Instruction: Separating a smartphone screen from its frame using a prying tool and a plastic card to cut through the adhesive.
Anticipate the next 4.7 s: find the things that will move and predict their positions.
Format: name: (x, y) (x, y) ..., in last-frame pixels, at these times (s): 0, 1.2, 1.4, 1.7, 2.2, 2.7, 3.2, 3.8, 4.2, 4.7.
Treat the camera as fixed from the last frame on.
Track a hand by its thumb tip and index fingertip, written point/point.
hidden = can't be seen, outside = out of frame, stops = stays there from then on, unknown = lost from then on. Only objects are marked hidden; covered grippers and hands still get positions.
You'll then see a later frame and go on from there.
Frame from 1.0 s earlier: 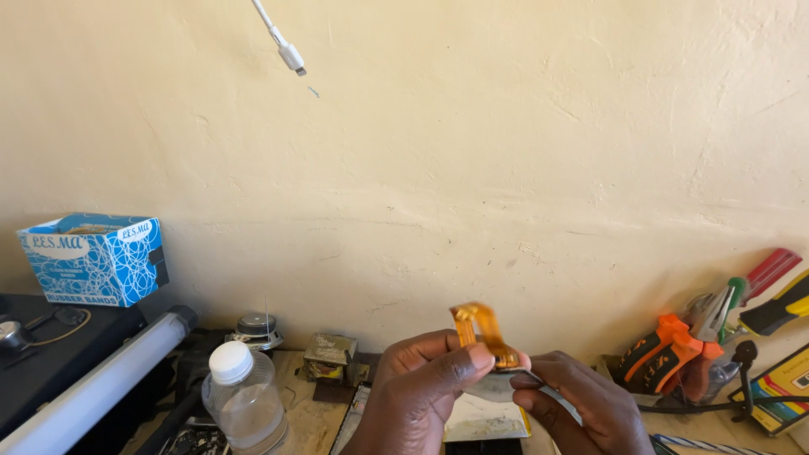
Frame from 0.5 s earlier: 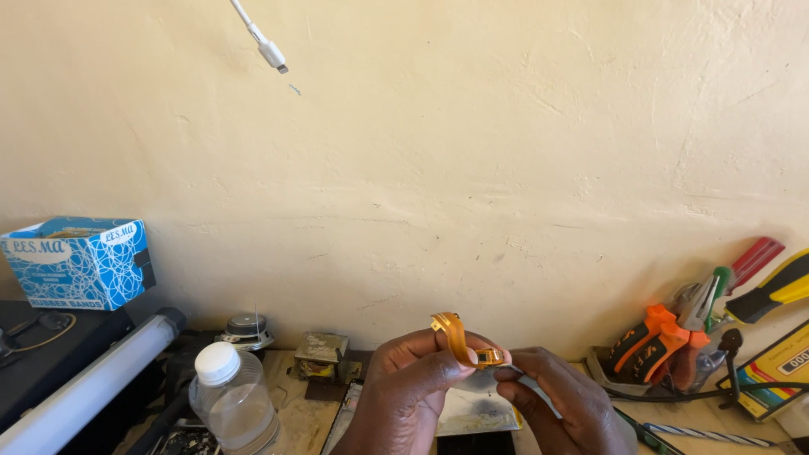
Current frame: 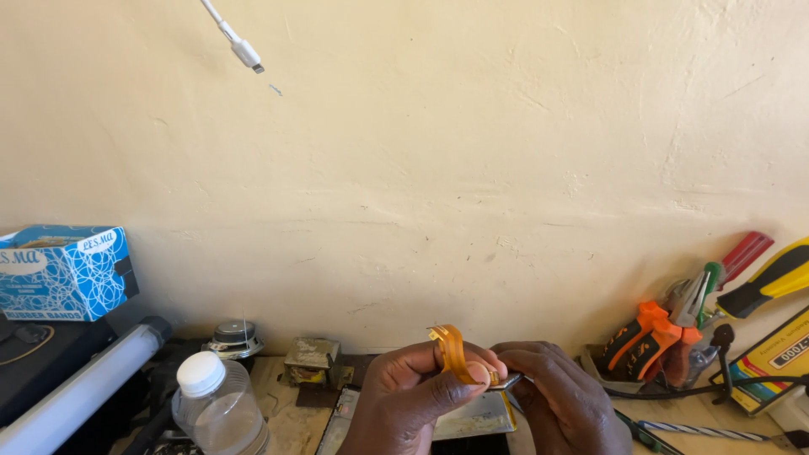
phone screen with orange flex cable: (496, 384) (486, 374) (483, 372) (487, 367) (498, 377) (485, 367) (490, 366) (502, 389) (504, 390) (507, 398)
left hand: (477, 371)/(488, 373) (473, 350)/(487, 348) (467, 345)/(481, 349) (463, 342)/(489, 342) (475, 373)/(504, 352) (416, 326)/(452, 301) (456, 348)/(473, 371) (484, 380)/(502, 380) (482, 385)/(499, 384) (479, 401)/(502, 390)
right hand: (509, 376)/(492, 360) (484, 391)/(476, 350) (486, 389)/(477, 352) (490, 391)/(484, 359) (489, 395)/(477, 368) (493, 387)/(481, 365) (493, 381)/(485, 368) (491, 386)/(477, 369) (491, 386)/(477, 373) (510, 383)/(486, 368)

